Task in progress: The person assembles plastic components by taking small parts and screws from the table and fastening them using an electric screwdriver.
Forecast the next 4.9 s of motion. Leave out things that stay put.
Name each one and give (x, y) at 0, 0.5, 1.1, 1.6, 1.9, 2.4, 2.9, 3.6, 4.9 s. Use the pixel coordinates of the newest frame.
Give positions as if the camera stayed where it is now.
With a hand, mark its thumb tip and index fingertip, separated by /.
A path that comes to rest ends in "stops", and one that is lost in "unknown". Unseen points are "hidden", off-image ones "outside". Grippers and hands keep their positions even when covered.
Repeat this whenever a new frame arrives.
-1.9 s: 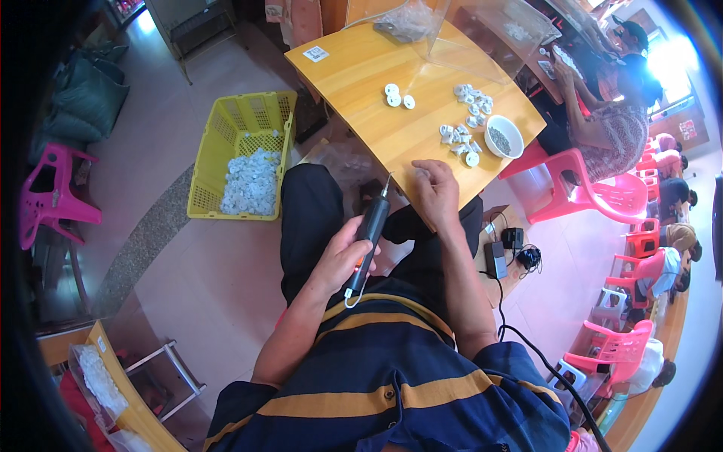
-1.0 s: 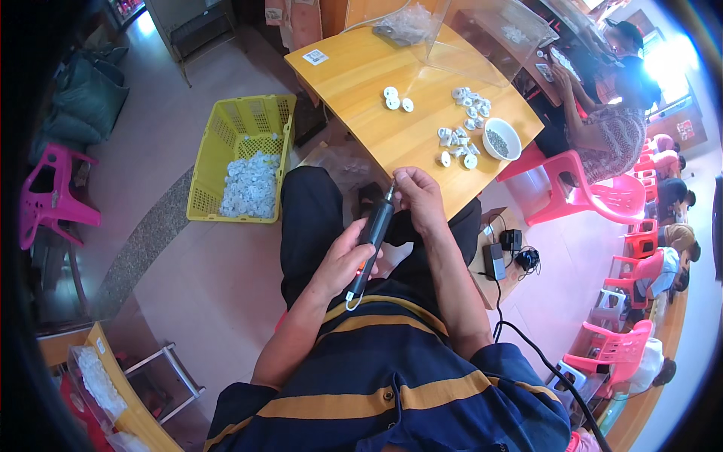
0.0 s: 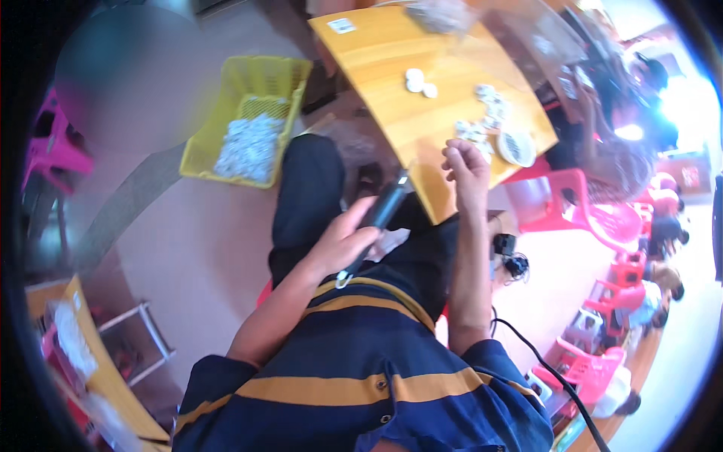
white round plastic part: (463, 152) (462, 151) (431, 162) (426, 166) (425, 166) (426, 167) (426, 167) (425, 168) (458, 155)
right hand: (449, 151)/(448, 144) (462, 154)/(466, 146) (429, 161)/(431, 156) (423, 168)/(423, 160) (420, 169)/(422, 161) unknown

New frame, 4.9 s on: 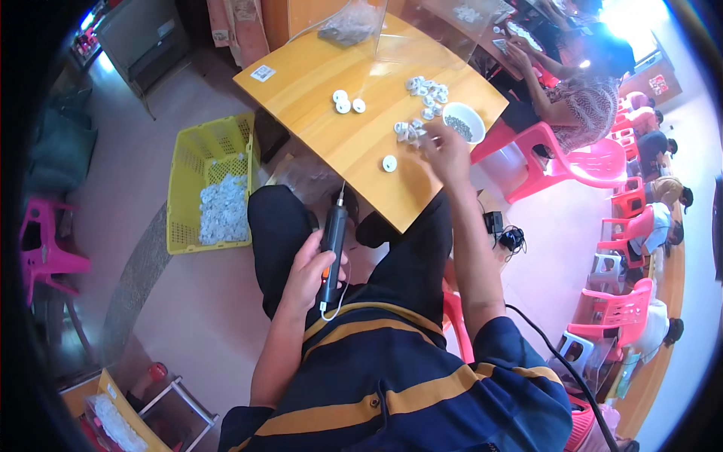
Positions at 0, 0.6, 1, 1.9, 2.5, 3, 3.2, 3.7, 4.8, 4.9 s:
black electric screwdriver: (333, 249) (335, 251) (335, 253) (349, 257) (348, 260) (349, 261) (351, 265) (347, 262) (343, 254) (343, 254)
white round plastic part: (390, 163) (390, 163) (390, 163) (390, 163) (390, 163) (390, 163) (390, 163) (390, 163) (372, 181) (370, 182)
right hand: (422, 138)/(425, 129) (451, 124)/(456, 124) (446, 111)/(446, 112) (381, 181)/(381, 175) (380, 189)/(380, 182) (387, 200)/(384, 193) (389, 207)/(385, 200) (402, 162)/(400, 151) (369, 182)/(371, 174) (369, 183)/(371, 175)

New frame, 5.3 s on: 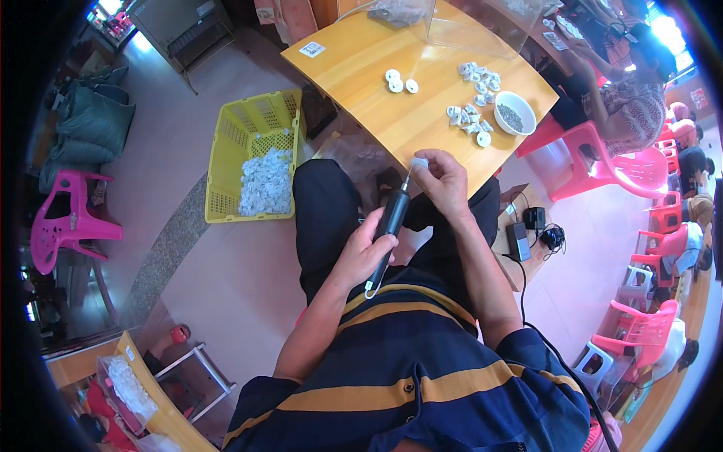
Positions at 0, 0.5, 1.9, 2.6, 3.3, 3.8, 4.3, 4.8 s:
black electric screwdriver: (387, 234) (388, 233) (388, 237) (382, 232) (378, 224) (376, 225) (385, 193) (332, 204)
white round plastic part: (420, 163) (420, 163) (418, 169) (417, 167) (418, 163) (420, 163) (426, 130) (425, 114)
left hand: (395, 240)/(396, 213) (395, 240)/(397, 213) (391, 240)/(396, 216) (387, 236)/(390, 210) (383, 229)/(385, 203) (384, 228)/(386, 202) (383, 192)/(390, 179) (318, 205)/(341, 202)
right hand: (416, 167)/(418, 158) (415, 168)/(418, 159) (415, 172)/(414, 164) (414, 170)/(412, 161) (414, 167)/(412, 155) (415, 168)/(414, 157) (417, 137)/(415, 127) (418, 129)/(421, 124)

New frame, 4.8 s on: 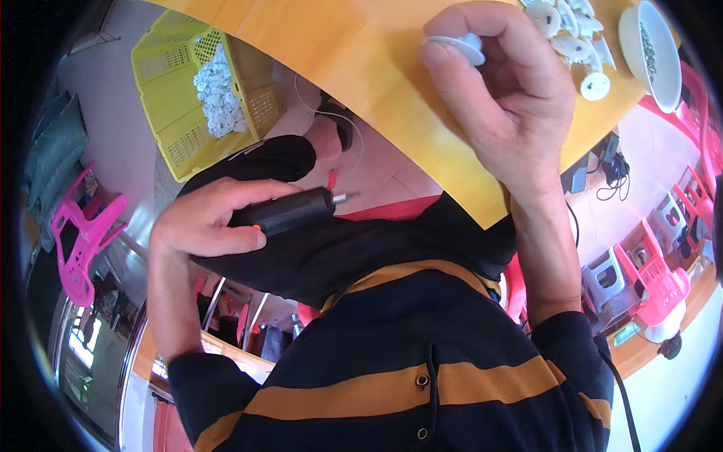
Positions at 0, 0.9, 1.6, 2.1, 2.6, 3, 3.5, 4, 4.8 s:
black electric screwdriver: (282, 212) hidden hidden (350, 150) (320, 251) (334, 262) (371, 273) (364, 267) (252, 224)
white round plastic part: (458, 47) (442, 44) (445, 44) outside outside hidden hidden hidden hidden
right hand: (432, 50)/(442, 40) (438, 58)/(433, 39) (428, 51)/(428, 34) outside outside outside (514, 81)/(397, 95) (438, 109)/(423, 120) (484, 34)/(480, 32)

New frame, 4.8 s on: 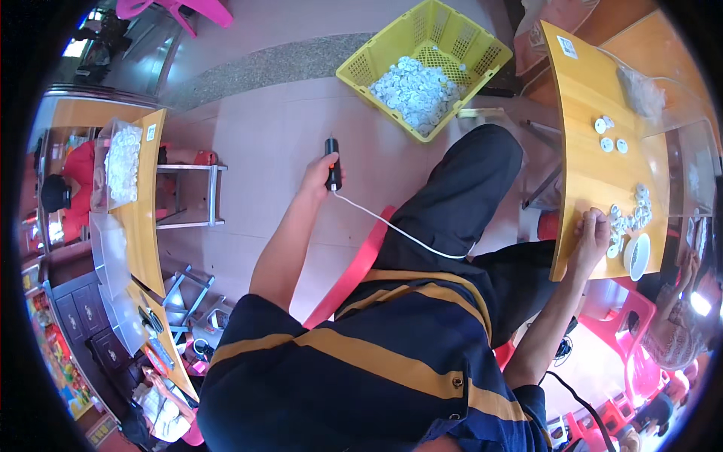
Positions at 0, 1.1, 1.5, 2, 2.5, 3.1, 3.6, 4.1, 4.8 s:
black electric screwdriver: (333, 164) (467, 23) (378, 10) (324, 179) (337, 170) (340, 169) (329, 162) (387, 104) (565, 199)
left hand: (337, 153)/(338, 159) outside (389, 2)/(375, 0) (331, 182)/(320, 181) (346, 175)/(334, 172) (348, 174)/(337, 172) (338, 167)/(330, 156) (393, 123)/(383, 83) (553, 220)/(570, 192)
right hand: (591, 211)/(589, 211) (584, 216)/(585, 214) (582, 218)/(583, 216) (584, 219)/(583, 218) (589, 223)/(586, 223) (591, 222)/(586, 223) (584, 221)/(581, 218) (564, 209)/(568, 205) (578, 217)/(582, 217)

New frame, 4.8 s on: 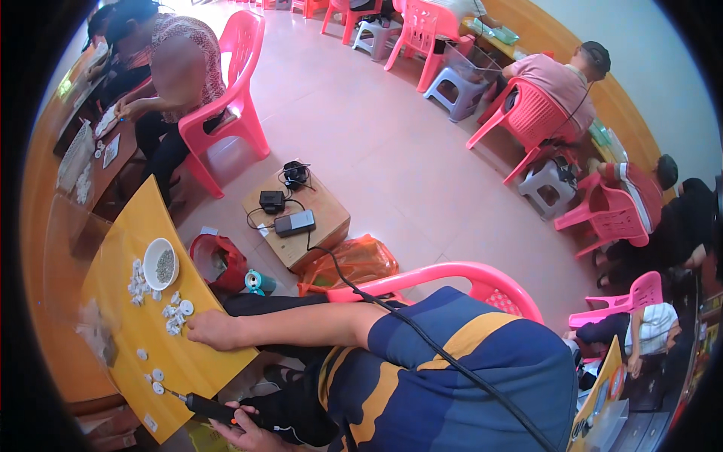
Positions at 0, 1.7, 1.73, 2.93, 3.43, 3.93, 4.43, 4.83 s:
black electric screwdriver: (217, 411) (266, 400) (266, 400) (270, 394) (280, 400) stops
left hand: (232, 409)/(209, 405) (286, 399)/(256, 397) (286, 399)/(257, 397) (283, 397)/(254, 393) (284, 405)/(265, 386) (284, 407)/(265, 388) stops
right hand: (203, 342)/(199, 337) (210, 364)/(214, 371) (210, 364)/(214, 370) (217, 355)/(224, 355) (216, 359)/(221, 362) (219, 368)/(224, 371) (197, 330)/(195, 330) (189, 301)/(178, 293)

